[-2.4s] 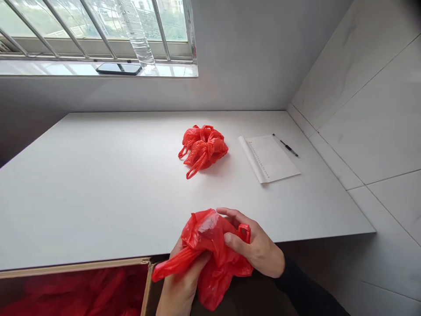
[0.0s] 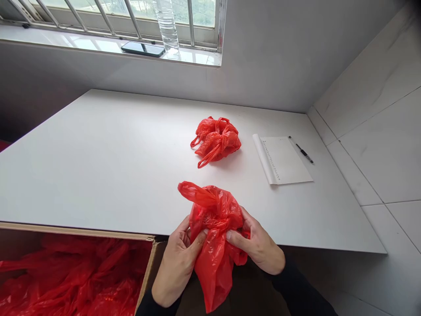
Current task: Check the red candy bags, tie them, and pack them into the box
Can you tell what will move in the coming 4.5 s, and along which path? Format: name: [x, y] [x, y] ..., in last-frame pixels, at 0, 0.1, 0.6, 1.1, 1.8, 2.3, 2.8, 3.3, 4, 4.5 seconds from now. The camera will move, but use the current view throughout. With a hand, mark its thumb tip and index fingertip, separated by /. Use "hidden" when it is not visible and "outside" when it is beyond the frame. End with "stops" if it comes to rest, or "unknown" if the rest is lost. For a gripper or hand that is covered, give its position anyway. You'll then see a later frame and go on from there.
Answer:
knotted red plastic candy bag: [216, 233] [218, 230] [215, 219] [214, 216] [215, 239] [232, 264] [222, 245] [224, 239] [213, 225] [216, 220]
left hand: [211, 230]/[208, 208] [211, 230]/[210, 207] [209, 229]/[202, 206] [213, 230]/[210, 214] [205, 228]/[209, 215] [227, 247]/[229, 246] [211, 236]/[215, 217] [216, 238]/[218, 220] [209, 229]/[210, 215] [212, 237]/[215, 229]
right hand: [229, 233]/[222, 210] [230, 227]/[224, 210] [229, 226]/[226, 204] [227, 230]/[228, 203] [231, 235]/[223, 232] [233, 224]/[231, 231] [231, 220]/[224, 211] [237, 212]/[227, 203] [225, 237]/[229, 203] [228, 234]/[231, 204]

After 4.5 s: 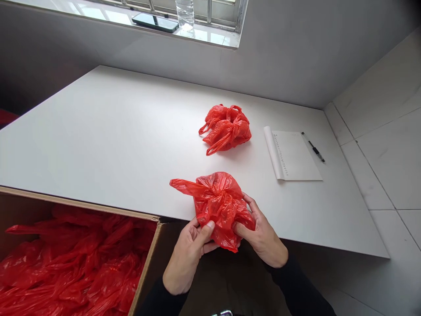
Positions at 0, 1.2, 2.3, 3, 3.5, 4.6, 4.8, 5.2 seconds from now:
left hand: [216, 222]/[218, 216] [217, 224]/[221, 217] [218, 224]/[221, 210] [220, 231]/[220, 214] [217, 225]/[219, 212] [221, 232]/[215, 202] [221, 232]/[216, 203] [219, 223]/[217, 205]
right hand: [232, 221]/[236, 193] [231, 218]/[234, 197] [232, 213]/[235, 194] [232, 223]/[239, 191] [230, 213]/[234, 194] [228, 231]/[236, 192] [229, 229]/[235, 192] [231, 224]/[236, 196]

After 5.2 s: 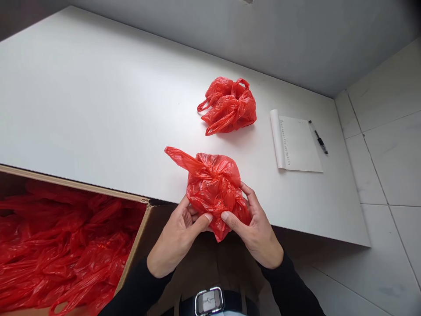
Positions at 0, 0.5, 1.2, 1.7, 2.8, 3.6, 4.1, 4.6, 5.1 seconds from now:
knotted red plastic candy bag: [216, 190] [224, 186] [195, 210] [199, 209] [215, 226] hidden hidden hidden hidden
left hand: [214, 211]/[212, 191] [200, 193]/[184, 158] [195, 197]/[195, 185] [191, 194]/[195, 182] [211, 205]/[212, 195] unknown
right hand: [227, 212]/[234, 182] [243, 203]/[244, 180] [228, 208]/[230, 181] [226, 205]/[224, 187] [245, 195]/[230, 186] [235, 202]/[230, 197] [231, 203]/[230, 197] [227, 204]/[228, 200] [221, 205]/[223, 203]

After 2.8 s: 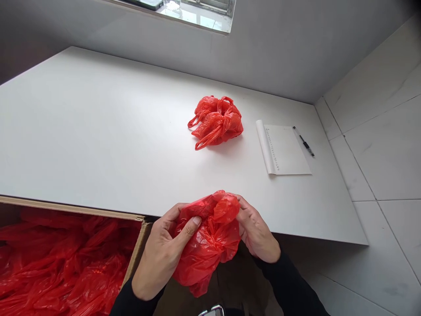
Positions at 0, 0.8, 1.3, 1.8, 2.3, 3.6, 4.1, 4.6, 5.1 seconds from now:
small red plastic candy bag: hidden hidden hidden hidden [120, 269] outside outside hidden hidden
right hand: [233, 206]/[220, 198] [227, 213]/[223, 208] [224, 214]/[223, 208] [219, 216]/[222, 211] [213, 218]/[217, 214] [210, 220]/[216, 216] stops

